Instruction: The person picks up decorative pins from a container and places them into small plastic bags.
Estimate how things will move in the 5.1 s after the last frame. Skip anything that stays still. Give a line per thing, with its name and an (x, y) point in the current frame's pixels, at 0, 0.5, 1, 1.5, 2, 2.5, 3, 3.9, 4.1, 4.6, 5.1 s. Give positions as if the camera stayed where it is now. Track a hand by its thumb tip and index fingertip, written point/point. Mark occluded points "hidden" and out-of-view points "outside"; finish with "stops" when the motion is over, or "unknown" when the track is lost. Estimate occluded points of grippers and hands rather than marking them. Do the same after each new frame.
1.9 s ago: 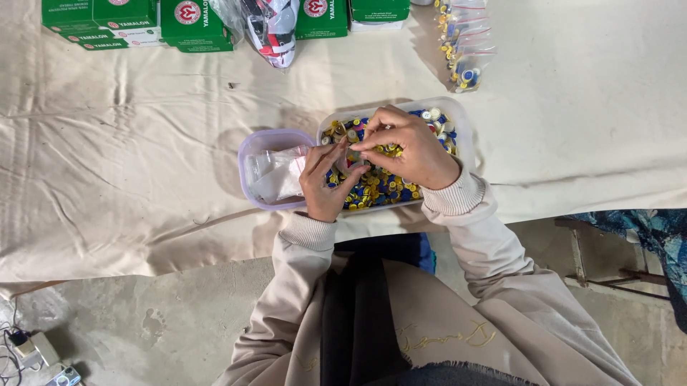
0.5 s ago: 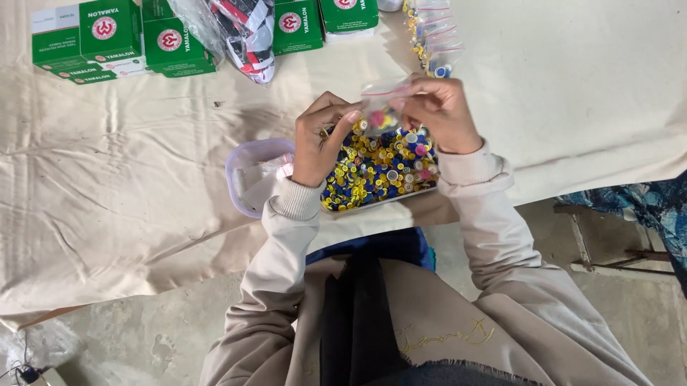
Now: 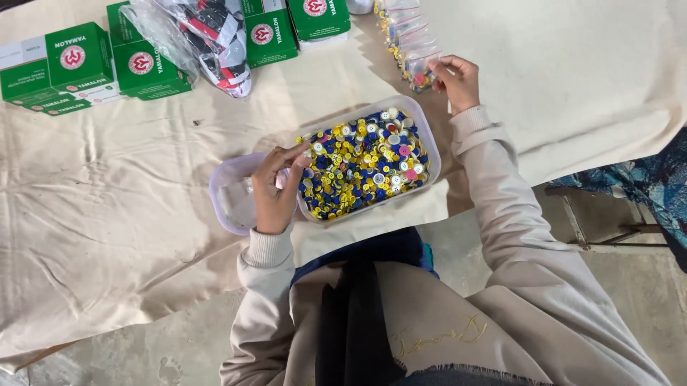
small zip bag filled with pins: (423, 71) (423, 74) (419, 76) (410, 76) stops
small clear zip bag: hidden hidden hidden hidden (268, 182) (316, 162) (318, 159) (311, 158) (317, 157) (320, 164) (327, 172)
left hand: (303, 158)/(307, 142) (340, 224)/(334, 223) (335, 221)/(331, 224) (269, 202)/(251, 184) (273, 180)/(270, 179) (316, 170)/(304, 171) (323, 176)/(325, 184) (332, 173)/(330, 177) (319, 170)/(314, 170) (275, 170)/(263, 144) (335, 175)/(330, 163)
right hand: (428, 62)/(429, 65) (404, 92)/(432, 74) (406, 91)/(431, 77) (418, 87)/(451, 59) (398, 116)/(405, 96) (343, 172)/(339, 170) (336, 166)/(337, 168) (343, 155)/(329, 166) (341, 161)/(343, 168) (345, 168)/(344, 163) (331, 174)/(339, 166)

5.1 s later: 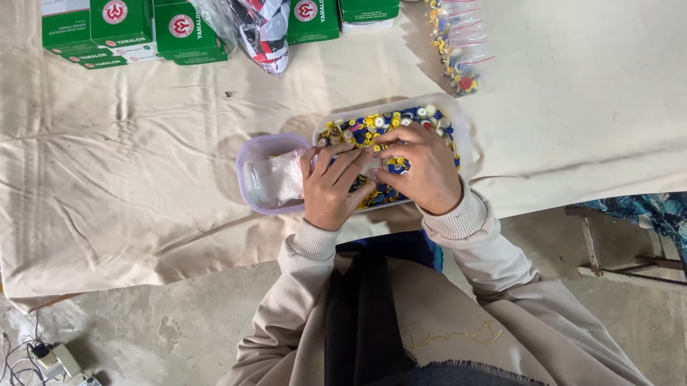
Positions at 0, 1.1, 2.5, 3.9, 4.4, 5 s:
small clear zip bag: (365, 163) (354, 155) (352, 153) (354, 154) (349, 152) (333, 146)
left hand: (373, 167)/(370, 154) (363, 157)/(339, 134) (367, 159)/(342, 133) (365, 158)/(342, 132) (361, 156)/(341, 133) (348, 151)/(321, 126)
right hand: (369, 165)/(379, 158) (377, 156)/(374, 155) (360, 136)/(357, 128) (363, 145)/(360, 135) (351, 146)/(350, 138) (364, 132)/(358, 131)

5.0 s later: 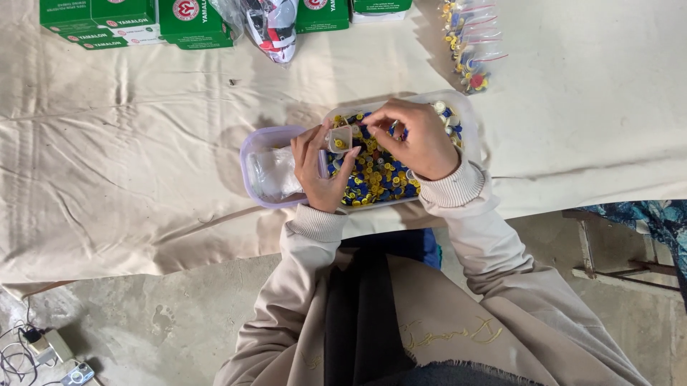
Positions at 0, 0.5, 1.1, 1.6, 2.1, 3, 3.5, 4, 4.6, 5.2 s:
small clear zip bag: (339, 140) (336, 140) (354, 144) (357, 147) (355, 148) (339, 139) (341, 140) (344, 142) (354, 146) (343, 140)
white and blue pin: hidden hidden (385, 134) (363, 137) (356, 139) hidden hidden hidden hidden hidden
left hand: (355, 145)/(329, 120) (353, 143)/(324, 120) (371, 150)/(346, 122) (371, 154)/(349, 125) (372, 155)/(347, 125) (355, 143)/(327, 118) (359, 145)/(331, 120) (361, 148)/(334, 121) (372, 154)/(346, 123) (359, 146)/(333, 120)
right hand: (372, 127)/(366, 125) (343, 168)/(348, 169) (386, 134)/(383, 125) (362, 134)/(359, 122) (361, 135)/(360, 124) (368, 146)/(367, 145) (352, 173)/(360, 172) (371, 157)/(374, 154) (360, 134)/(364, 128) (366, 161)/(367, 164)

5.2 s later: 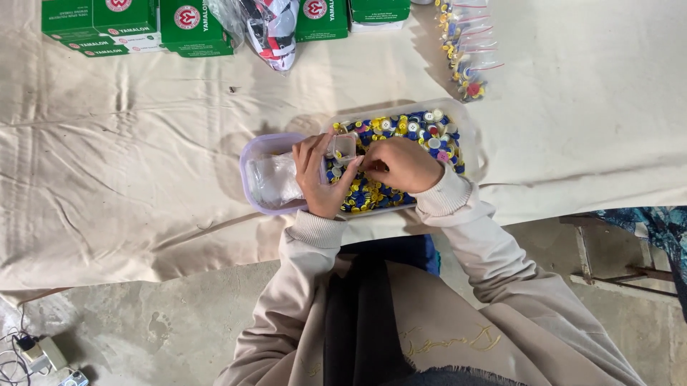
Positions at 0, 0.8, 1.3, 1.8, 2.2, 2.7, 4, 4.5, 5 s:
cream and blue pins: hidden hidden hidden hidden hidden hidden (371, 126) (361, 141) (362, 144)
left hand: (359, 153)/(333, 128) (361, 154)/(337, 129) (370, 162)/(350, 134) (370, 162)/(349, 134) (369, 161)/(348, 134) (367, 159)/(345, 130) stops
right hand: (365, 168)/(366, 171) (359, 175)/(366, 169) (369, 150)/(366, 136) (367, 144)/(362, 136) (366, 146)/(360, 140) (369, 133)/(363, 116) (375, 129)/(376, 120) (361, 141)/(361, 129) (355, 143)/(356, 133)

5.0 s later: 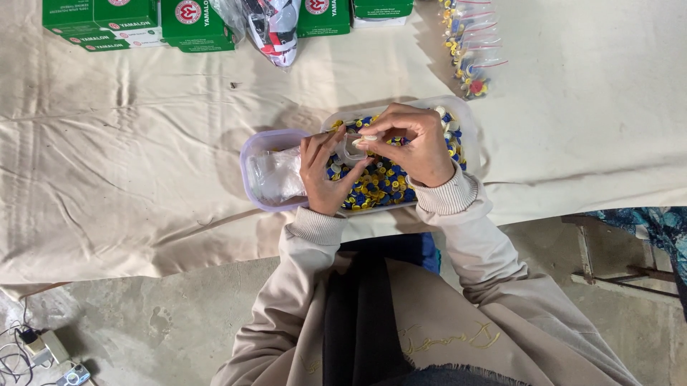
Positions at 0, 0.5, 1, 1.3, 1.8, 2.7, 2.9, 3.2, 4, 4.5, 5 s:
right hand: (356, 140)/(358, 130) (358, 140)/(358, 129) (352, 147)/(355, 138) (359, 132)/(360, 130) (358, 136)/(364, 140) (350, 147)/(354, 137) (360, 152)/(367, 158) (376, 139)/(375, 130) (358, 133)/(358, 119) (364, 160)/(374, 162) (370, 142)/(371, 143)

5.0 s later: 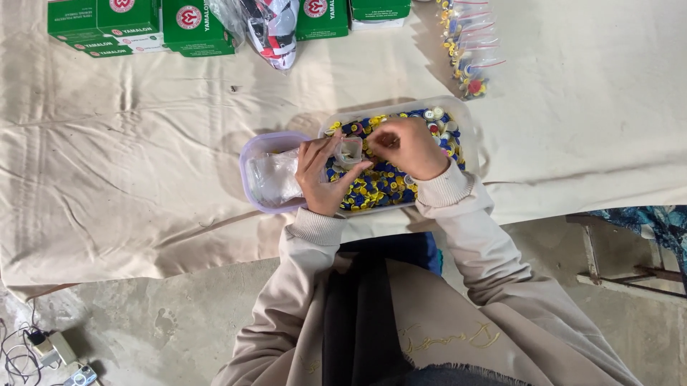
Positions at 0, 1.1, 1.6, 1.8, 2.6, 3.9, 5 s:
right hand: (368, 143)/(369, 144) (365, 151)/(365, 152) (362, 160)/(369, 167) (371, 150)/(374, 145) (362, 156)/(356, 144) (347, 148)/(348, 135) (366, 166)/(367, 162)

